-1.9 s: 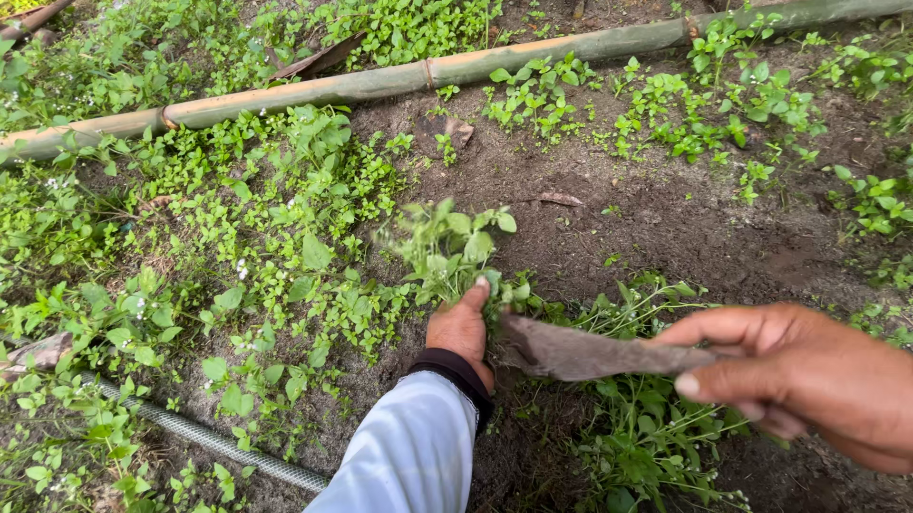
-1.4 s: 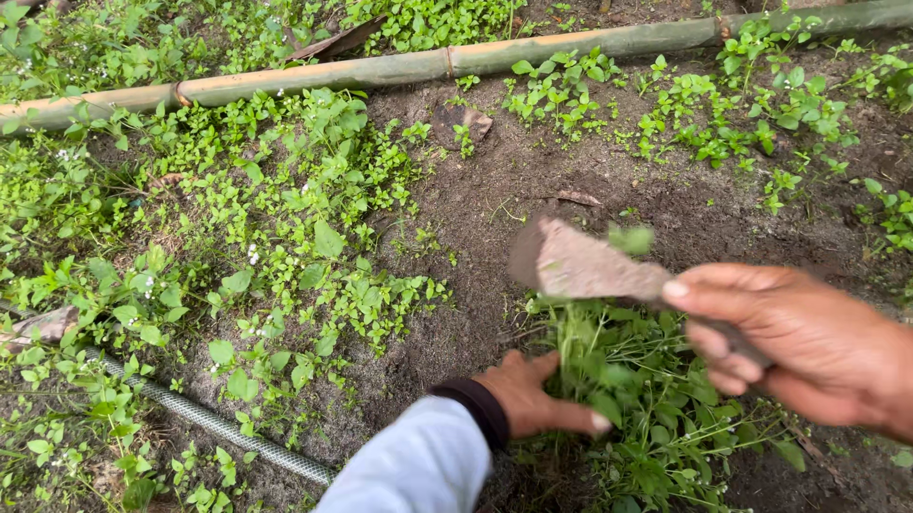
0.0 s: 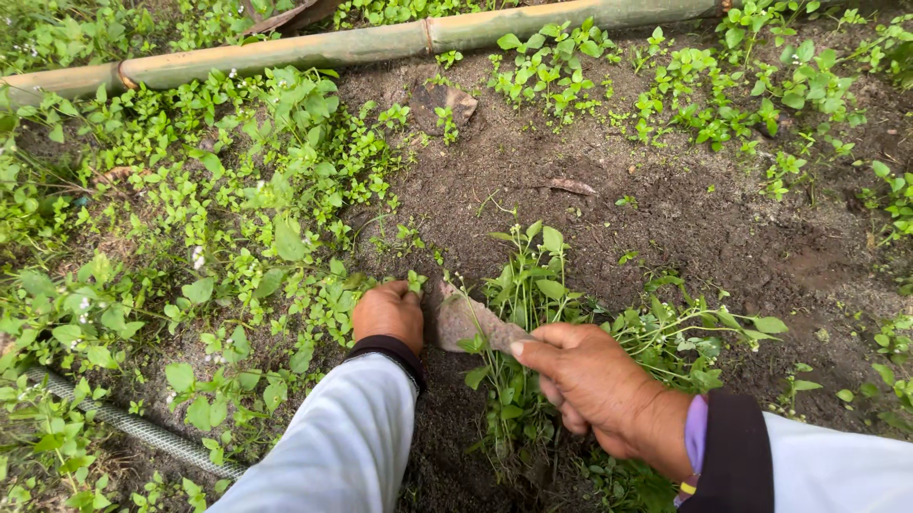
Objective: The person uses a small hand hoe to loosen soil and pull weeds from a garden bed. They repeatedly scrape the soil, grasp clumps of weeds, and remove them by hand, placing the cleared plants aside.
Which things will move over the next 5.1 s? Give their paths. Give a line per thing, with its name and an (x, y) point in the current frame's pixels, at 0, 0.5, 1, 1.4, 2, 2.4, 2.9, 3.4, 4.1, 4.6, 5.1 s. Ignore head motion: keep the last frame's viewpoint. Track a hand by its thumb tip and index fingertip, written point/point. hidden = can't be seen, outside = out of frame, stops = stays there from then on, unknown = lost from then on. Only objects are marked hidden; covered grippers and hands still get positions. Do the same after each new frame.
small metal hand hoe: (492, 332) (497, 339) (473, 343) (462, 348) (464, 347) (479, 345) (489, 344) (486, 356) (470, 338) (463, 326) (452, 342)
clump of weeds with a tall flowering stem: (322, 285) (322, 285) (335, 296) (336, 281) (333, 291) (328, 296) (333, 290) (334, 290) (330, 292) (400, 251) (353, 258)
left hand: (415, 295)/(406, 285) (361, 343)/(353, 334) (396, 329)/(346, 312) (400, 321)/(380, 311) (374, 308)/(368, 310) (371, 305)/(383, 305) (386, 304)/(399, 304) (388, 304)/(404, 306) (349, 314)/(347, 310) (405, 295)/(390, 286) (382, 302)/(379, 299)
right hand: (520, 348)/(520, 365) (538, 333)/(546, 358) (511, 352)/(519, 365) (493, 365)/(494, 379) (494, 373)/(491, 372) (537, 412)/(519, 363) (569, 409)/(544, 352) (566, 419)/(537, 362) (516, 347)/(515, 364) (494, 345)/(497, 358) (474, 370)/(477, 382)

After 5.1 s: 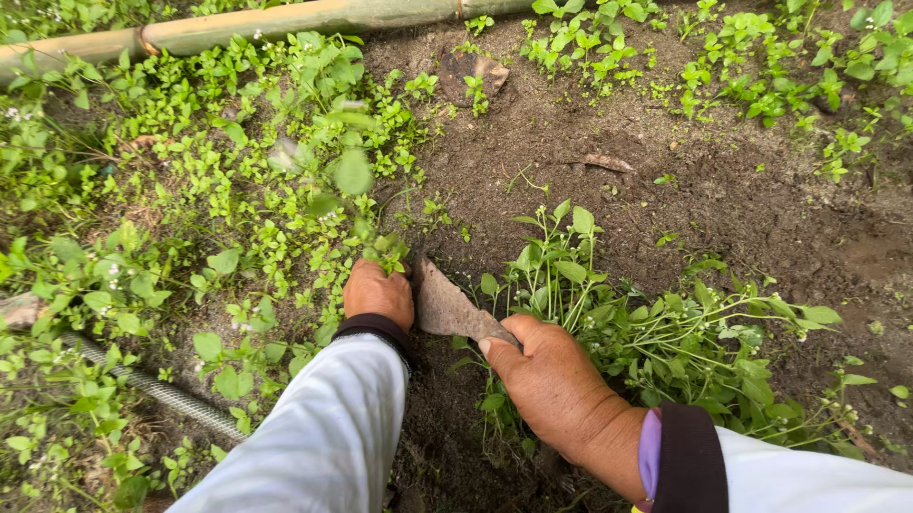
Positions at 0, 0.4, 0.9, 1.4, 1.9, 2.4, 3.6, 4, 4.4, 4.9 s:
small metal hand hoe: (465, 316) (512, 279) (512, 254) (499, 255) (514, 272) (448, 349) (419, 338) (405, 332) (411, 311) (406, 284)
clump of weeds with a tall flowering stem: (368, 228) (342, 205) (469, 198) (423, 178) (415, 249) (296, 303) (324, 274) (343, 251) (292, 255) (334, 215)
left hand: (397, 273)/(394, 270) (387, 225)/(389, 243) (461, 222)/(445, 208) (435, 211)/(427, 213) (424, 291)/(417, 288) (338, 334)/(320, 332) (354, 313)/(315, 292) (350, 295)/(339, 287) (318, 288)/(310, 303) (360, 253)/(333, 243)
right hand: (487, 346)/(490, 358) (543, 305)/(544, 318) (540, 273)/(545, 285) (521, 283)/(518, 297) (552, 285)/(549, 293) (488, 356)/(497, 370) (454, 354)/(458, 363) (434, 350)/(436, 362) (446, 330)/(446, 343) (431, 300)/(433, 311)

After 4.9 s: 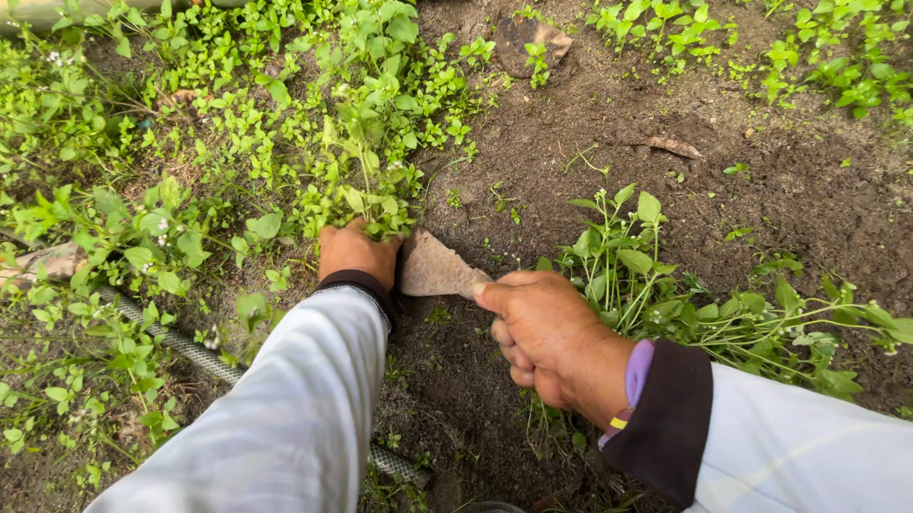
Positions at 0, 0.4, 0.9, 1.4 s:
small metal hand hoe: (452, 275) (442, 270) (462, 263) (453, 250)
clump of weeds with a tall flowering stem: (371, 197) (363, 194) (359, 192) (391, 177)
left hand: (396, 237)/(368, 226) (382, 231)/(366, 233) (390, 227)/(356, 221) (400, 221)/(391, 215)
right hand: (477, 293)/(478, 304) (461, 284)/(459, 304) (489, 286)/(495, 302) (475, 271)/(483, 288)

